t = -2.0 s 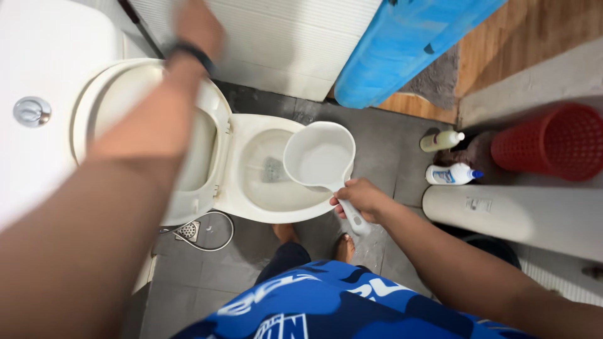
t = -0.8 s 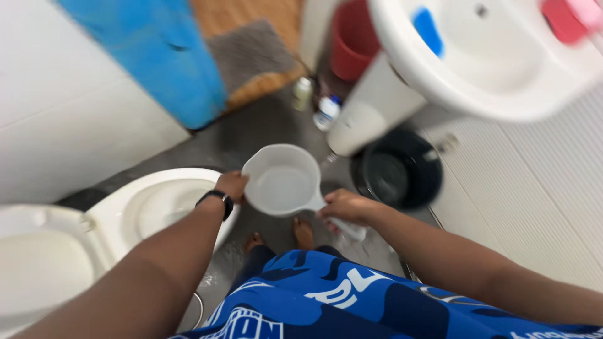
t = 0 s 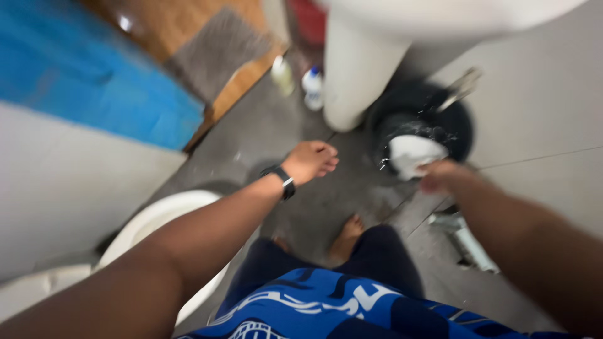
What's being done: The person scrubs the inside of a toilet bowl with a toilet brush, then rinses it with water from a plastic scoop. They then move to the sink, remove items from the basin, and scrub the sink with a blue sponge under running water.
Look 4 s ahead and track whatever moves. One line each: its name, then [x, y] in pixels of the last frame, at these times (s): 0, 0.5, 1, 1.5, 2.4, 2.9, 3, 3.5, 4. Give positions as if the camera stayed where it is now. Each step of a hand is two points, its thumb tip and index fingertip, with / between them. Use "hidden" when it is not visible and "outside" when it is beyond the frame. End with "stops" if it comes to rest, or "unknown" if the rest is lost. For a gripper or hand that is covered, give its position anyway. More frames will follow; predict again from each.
white plastic water scoop: [415, 156] [319, 95] stops
left hand: [334, 150]/[336, 155] [358, 20]/[361, 33] outside outside outside outside outside outside outside
right hand: [419, 166]/[419, 170] [434, 30]/[422, 29] outside outside outside outside outside [133, 28]/outside outside

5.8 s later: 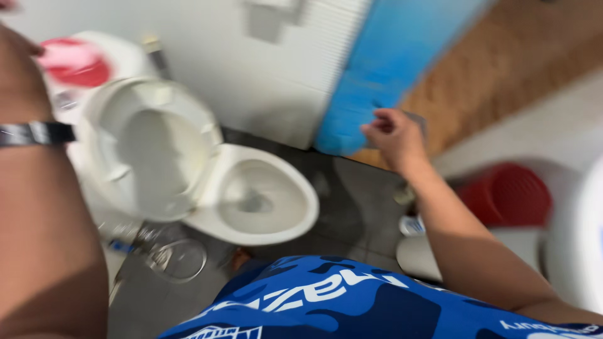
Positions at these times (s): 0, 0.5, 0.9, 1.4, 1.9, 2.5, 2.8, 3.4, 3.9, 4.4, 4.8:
patterned toothbrush holder with toothbrushes: outside outside outside outside outside [511, 8] [317, 3] outside [43, 5] [66, 16] [66, 6]
black hair tie: outside outside outside outside outside [402, 53] [204, 30] [125, 37] [119, 53] [131, 55] [127, 51]
left hand: [43, 16]/[63, 29] [530, 134]/[526, 143] outside outside outside [407, 45]/[398, 43] [207, 34]/[194, 30] [143, 32]/[131, 49] [153, 38]/[148, 71] [165, 45]/[131, 57] [165, 48]/[136, 55]
right hand: [367, 129]/[379, 114] outside outside outside outside [504, 4]/outside outside outside outside [57, 11]/outside [72, 20]/outside

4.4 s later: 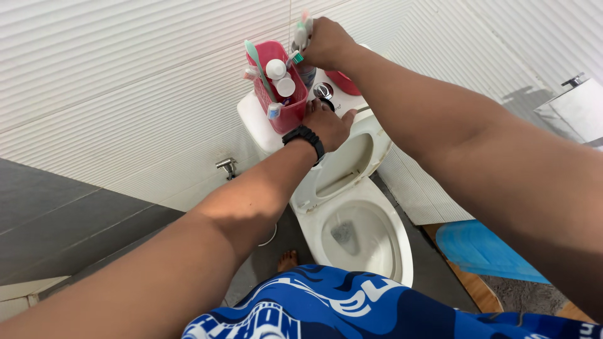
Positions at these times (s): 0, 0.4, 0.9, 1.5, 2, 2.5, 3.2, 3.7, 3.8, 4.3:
patterned toothbrush holder with toothbrushes: [305, 66] [310, 61] [323, 68] hidden hidden hidden hidden hidden hidden hidden
left hand: [352, 111]/[320, 101] [351, 114]/[324, 103] [375, 126]/[354, 107] [555, 303]/[572, 302] outside outside unknown
right hand: [301, 59]/[303, 48] [306, 69]/[309, 49] [357, 78]/[367, 49] outside/[602, 337] outside outside outside outside outside outside

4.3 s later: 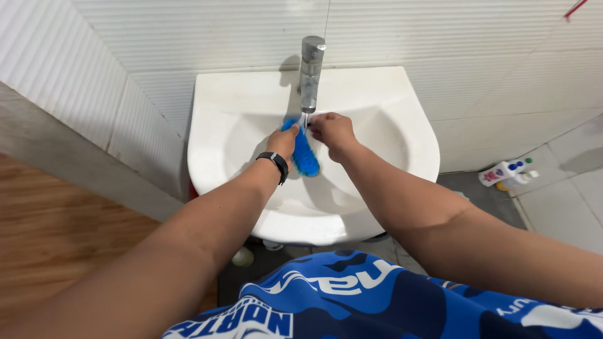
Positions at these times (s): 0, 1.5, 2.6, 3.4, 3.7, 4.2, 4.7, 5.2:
blue scrub brush: [301, 149] [295, 161] [298, 163] [311, 157] [307, 147] [327, 143] [321, 162] [310, 167]
left hand: [296, 123]/[293, 129] [286, 126]/[290, 131] [289, 133]/[293, 139] [298, 127]/[298, 136] [291, 122]/[293, 125] [287, 123]/[293, 128] [267, 157]/[264, 162] [302, 108]/[296, 94]
right hand: [313, 121]/[308, 122] [309, 117]/[301, 122] [302, 103]/[301, 118] [301, 127]/[292, 143] [302, 128]/[294, 139] [318, 131]/[312, 131] [307, 172]/[309, 148] [312, 176]/[307, 152]

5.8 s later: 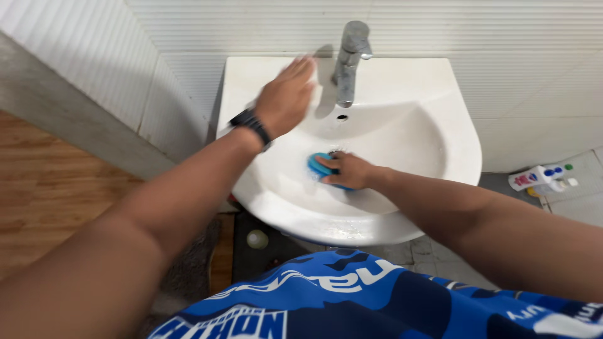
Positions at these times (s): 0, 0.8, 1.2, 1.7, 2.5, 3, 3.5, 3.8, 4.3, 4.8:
blue scrub brush: [328, 169] [340, 163] [343, 156] [291, 183] [243, 167] [236, 171] [228, 171] [271, 98] [271, 112] [266, 102]
left hand: [312, 88]/[315, 65] [254, 137]/[255, 118] [255, 139]/[256, 119] [246, 134]/[258, 120] [227, 115]/[245, 108] [216, 108]/[239, 105] [171, 101]/[203, 99] [214, 112]/[226, 107] [226, 127]/[228, 106] [225, 135]/[227, 108]
right hand: [332, 180]/[326, 157] [337, 178]/[329, 160] [335, 170]/[333, 151] [287, 177]/[292, 160] [249, 191]/[236, 164] [249, 198]/[238, 174] [235, 189]/[221, 161] [276, 117]/[269, 90] [266, 132]/[255, 102] [263, 122]/[258, 93]

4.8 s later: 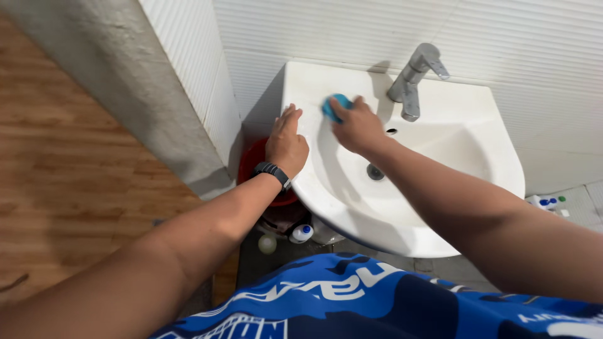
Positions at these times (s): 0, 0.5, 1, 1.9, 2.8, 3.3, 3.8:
blue scrub brush: [337, 108] [371, 83] [366, 88] [396, 114] [341, 120] [348, 129] [340, 160]
right hand: [332, 127]/[330, 98] [366, 91]/[375, 74] [354, 102]/[362, 83] [383, 134]/[394, 105] [357, 152]/[338, 130] [374, 153]/[348, 138] [338, 161]/[344, 142]

